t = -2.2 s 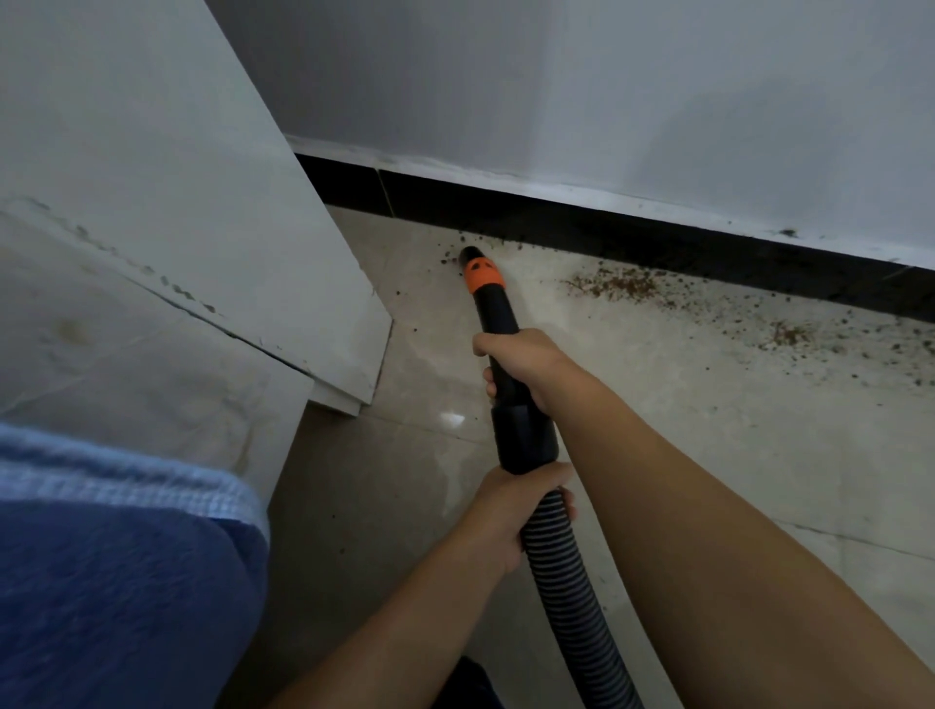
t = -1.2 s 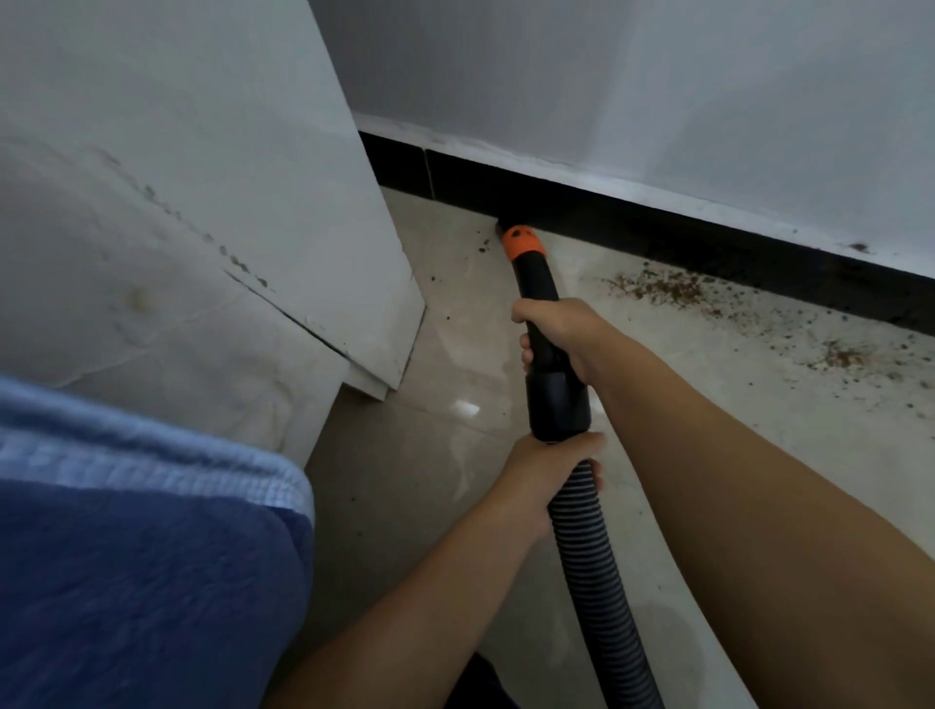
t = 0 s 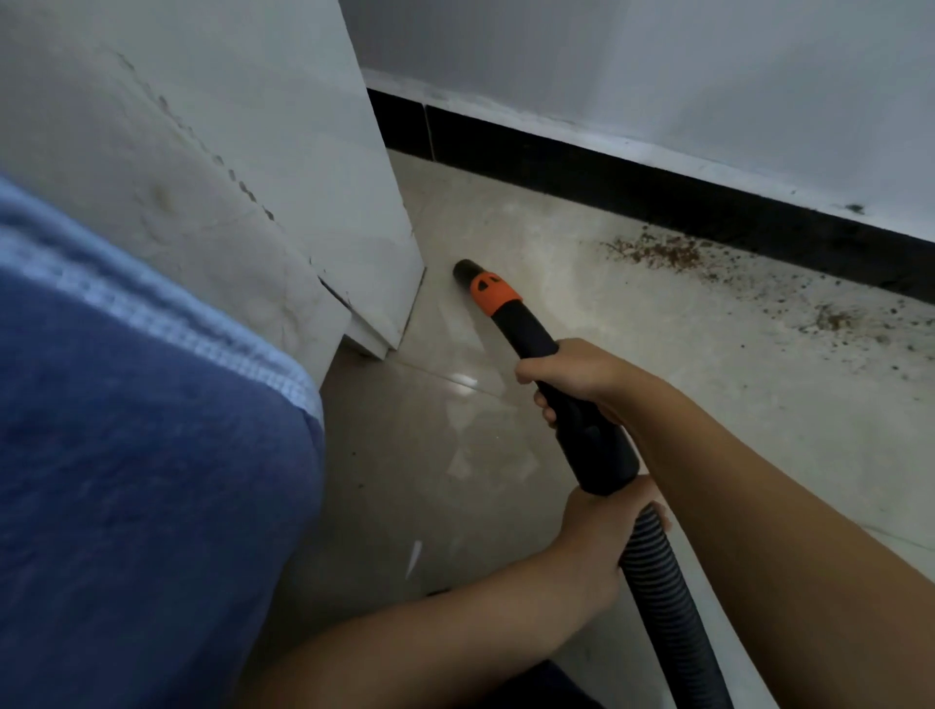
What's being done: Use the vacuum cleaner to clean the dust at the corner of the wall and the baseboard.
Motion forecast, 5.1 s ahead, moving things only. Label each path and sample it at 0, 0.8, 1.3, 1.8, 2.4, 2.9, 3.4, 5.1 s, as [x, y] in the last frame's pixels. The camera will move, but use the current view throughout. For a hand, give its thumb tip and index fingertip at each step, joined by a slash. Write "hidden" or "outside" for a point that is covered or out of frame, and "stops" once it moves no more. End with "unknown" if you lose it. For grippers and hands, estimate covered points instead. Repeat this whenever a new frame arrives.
black vacuum hose with orange-collared nozzle: [595, 449] [661, 502] [662, 485] [662, 471] [685, 459] [628, 449] [685, 446] [751, 531]
left hand: [667, 491]/[670, 498] [697, 573]/[686, 578] [703, 563]/[673, 551] [701, 544]/[688, 539] [716, 534]/[705, 532] unknown
right hand: [515, 381]/[526, 380] [637, 401]/[647, 409] [647, 392]/[652, 393] [649, 374]/[657, 379] [667, 366]/[674, 369] [595, 358]/[604, 360] [677, 354]/[683, 360] [744, 429]/[749, 436]

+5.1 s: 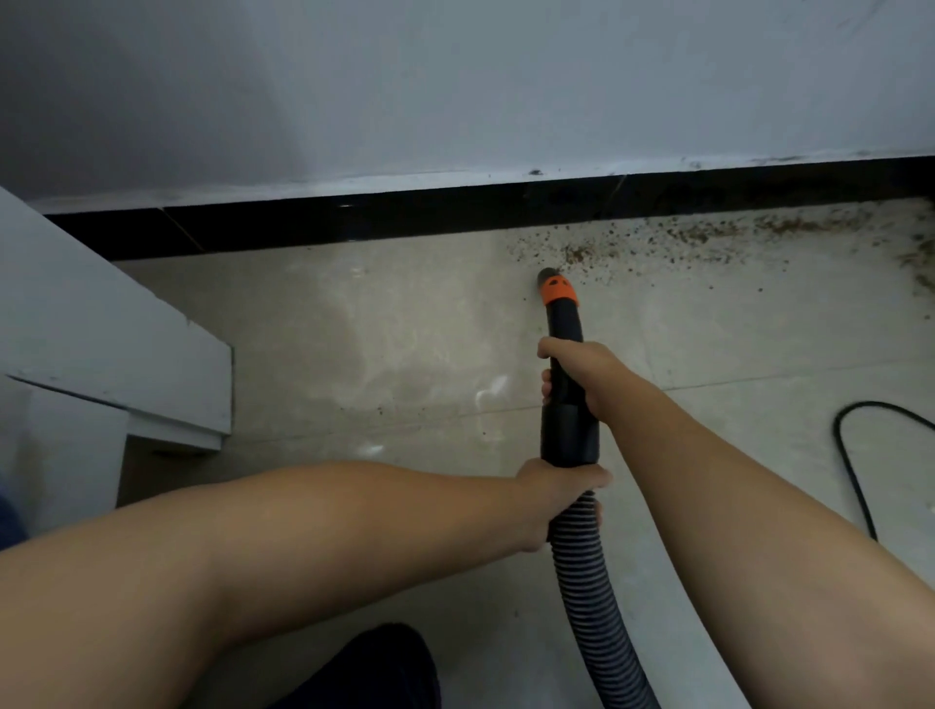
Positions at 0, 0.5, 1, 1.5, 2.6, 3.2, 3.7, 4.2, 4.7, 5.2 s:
black vacuum hose with orange-collared nozzle: [570, 431] [626, 455] [698, 406] [684, 413] [643, 417] [662, 391] [621, 386] [629, 357] [600, 362] [646, 388]
left hand: [609, 484]/[593, 489] [663, 511]/[641, 512] [780, 444]/[718, 461] [735, 462]/[724, 465] [688, 460]/[673, 464] [701, 434]/[687, 433] [669, 424]/[656, 432] [669, 396]/[656, 399] [648, 394]/[634, 399] [700, 420]/[685, 426]
right hand: [532, 357]/[541, 361] [584, 379]/[597, 383] [637, 345]/[650, 353] [642, 347]/[648, 351] [600, 345]/[608, 346] [627, 322]/[634, 326] [578, 318]/[586, 321] [596, 292]/[603, 296] [551, 300]/[558, 301] [588, 325]/[597, 325]

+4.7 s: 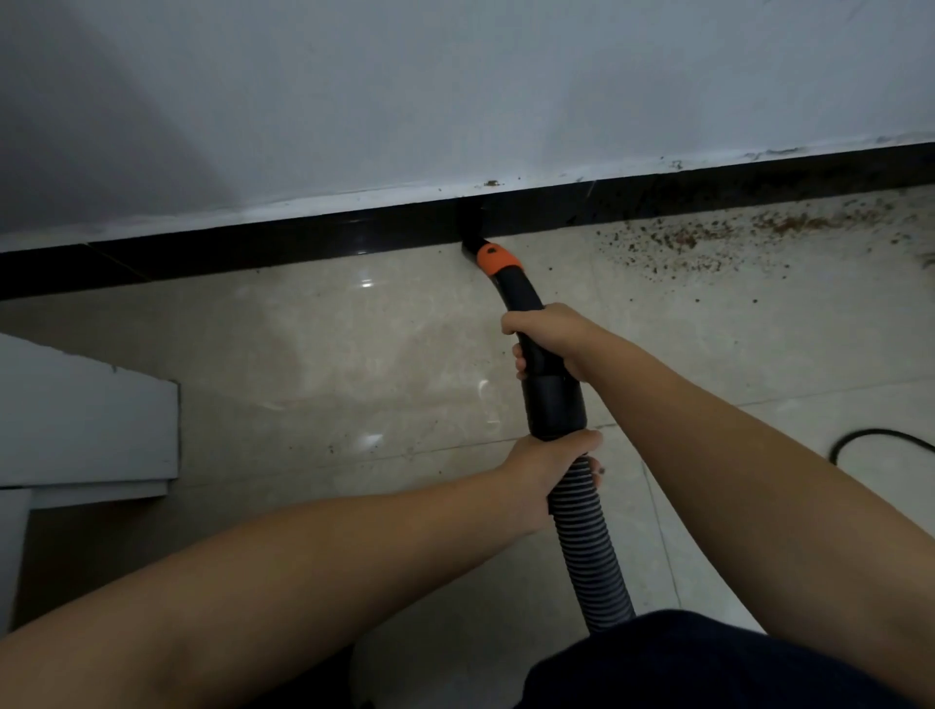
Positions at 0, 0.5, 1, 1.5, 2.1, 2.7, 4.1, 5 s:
black vacuum hose with orange-collared nozzle: [554, 405] [602, 436] [597, 404] [550, 408] [671, 472] [728, 487] [798, 448] [761, 443]
left hand: [605, 443]/[590, 448] [659, 477]/[643, 481] [640, 449]/[625, 451] [605, 446]/[589, 448] [730, 530]/[709, 531] [787, 546]/[762, 546] [846, 501]/[822, 497] [813, 489]/[790, 490]
right hand: [502, 334]/[511, 334] [542, 362]/[553, 361] [558, 329]/[568, 330] [490, 341]/[498, 339] [618, 388]/[628, 389] [681, 400]/[688, 401] [763, 359]/[772, 366] [708, 355]/[718, 359]

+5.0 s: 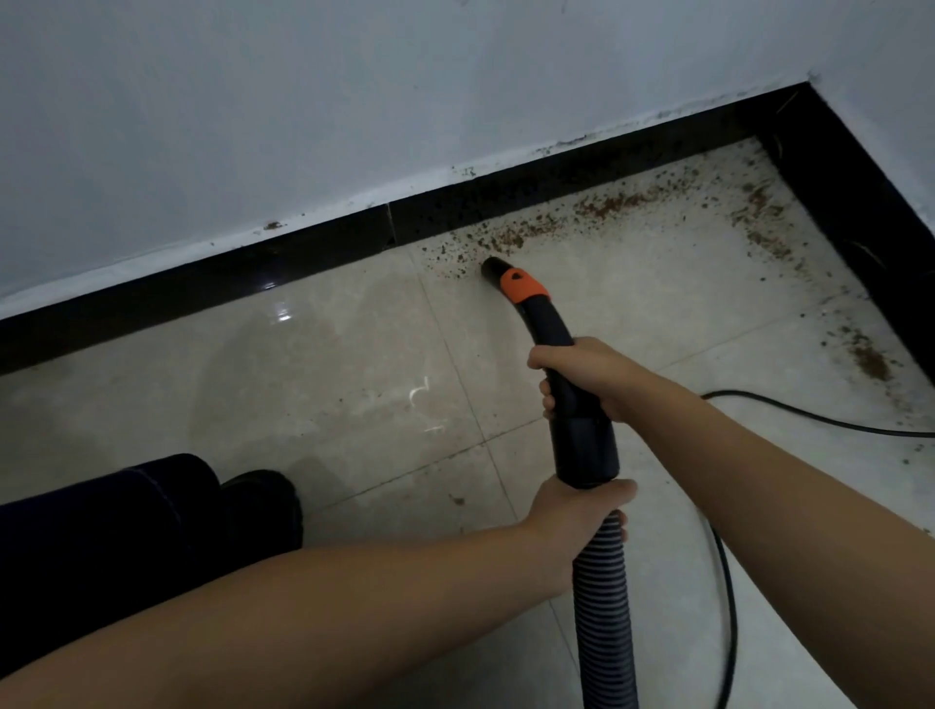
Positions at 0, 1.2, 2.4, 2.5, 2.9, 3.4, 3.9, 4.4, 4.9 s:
black vacuum hose with orange-collared nozzle: [584, 449] [563, 418] [583, 390] [582, 384] [549, 390] [529, 414] [548, 446] [572, 432] [603, 389]
left hand: [634, 486]/[618, 489] [609, 451]/[594, 454] [619, 428]/[603, 429] [618, 423]/[602, 424] [587, 424]/[571, 424] [578, 442]/[565, 449] [598, 473]/[587, 482] [620, 475]/[603, 482] [632, 450]/[616, 459]
right hand: [525, 367]/[536, 369] [512, 340]/[523, 344] [550, 314]/[560, 318] [549, 310]/[559, 315] [512, 313]/[521, 316] [473, 341]/[483, 341] [478, 376]/[489, 374] [524, 352]/[535, 355] [576, 309]/[581, 320]

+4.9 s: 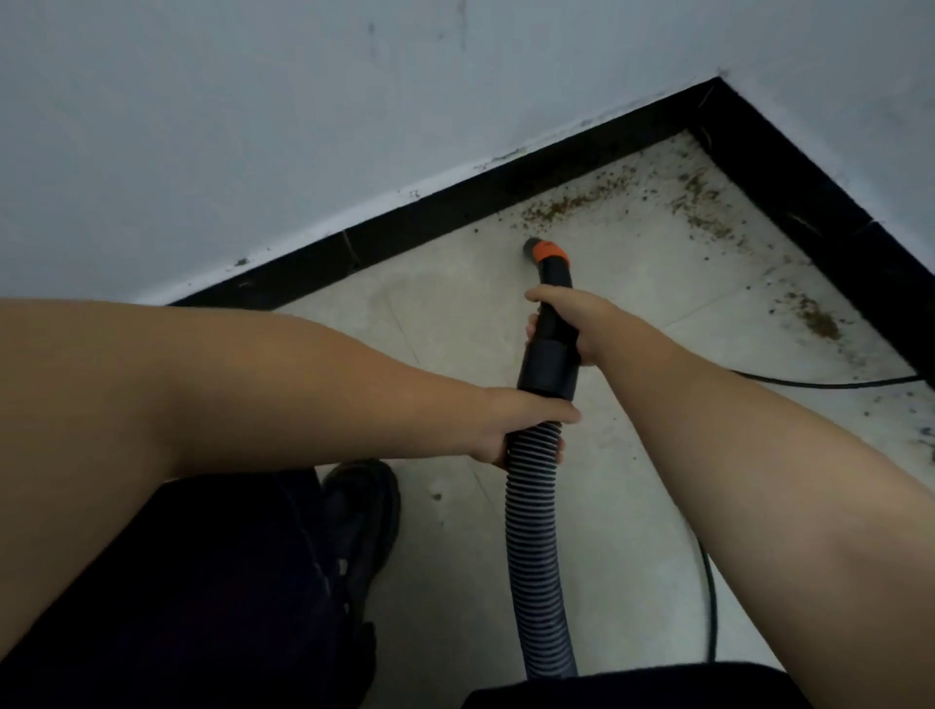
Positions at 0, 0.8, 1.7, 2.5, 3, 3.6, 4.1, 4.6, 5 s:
black vacuum hose with orange-collared nozzle: [549, 371] [589, 330] [570, 347] [565, 329] [542, 349] [638, 340] [618, 360] [637, 365] [705, 359]
left hand: [577, 422]/[563, 432] [624, 375]/[609, 378] [603, 387]/[589, 392] [599, 368]/[587, 371] [585, 389]/[571, 395] [666, 384]/[650, 386] [657, 405]/[643, 410] [674, 413]/[658, 417] [744, 411]/[728, 414]
right hand: [519, 303]/[527, 313] [555, 272]/[566, 270] [538, 285]/[546, 288] [532, 270]/[540, 271] [495, 292]/[502, 290] [617, 278]/[626, 282] [576, 294]/[585, 296] [606, 299]/[612, 302] [675, 295]/[676, 298]

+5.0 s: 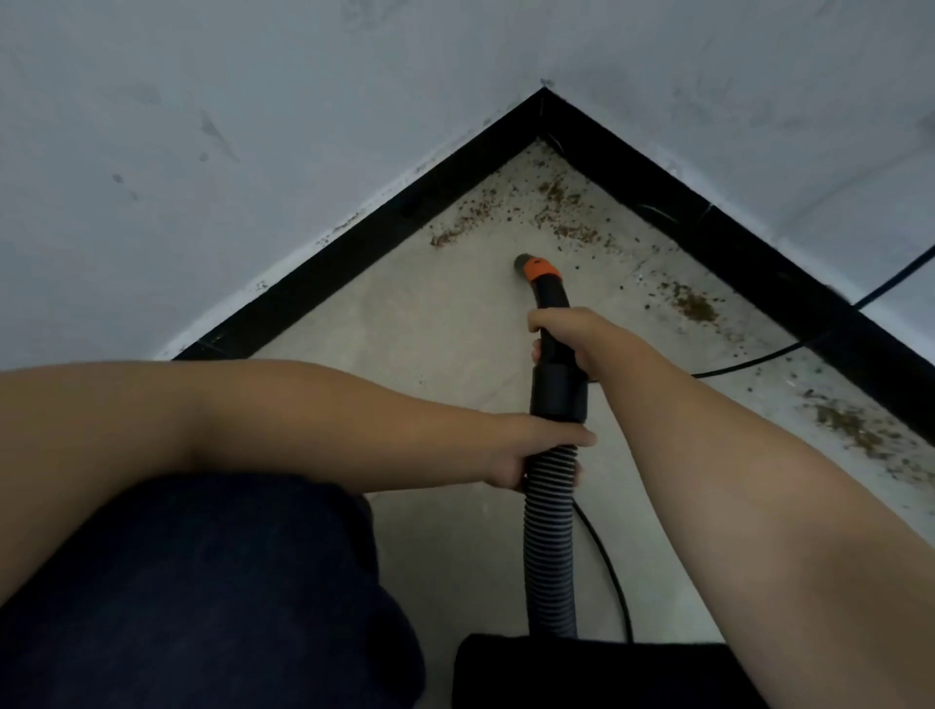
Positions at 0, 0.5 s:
black vacuum hose with orange-collared nozzle: [558, 395] [532, 336]
left hand: [593, 445]/[578, 452] [559, 375]/[550, 376]
right hand: [524, 333]/[532, 331] [504, 276]/[515, 275]

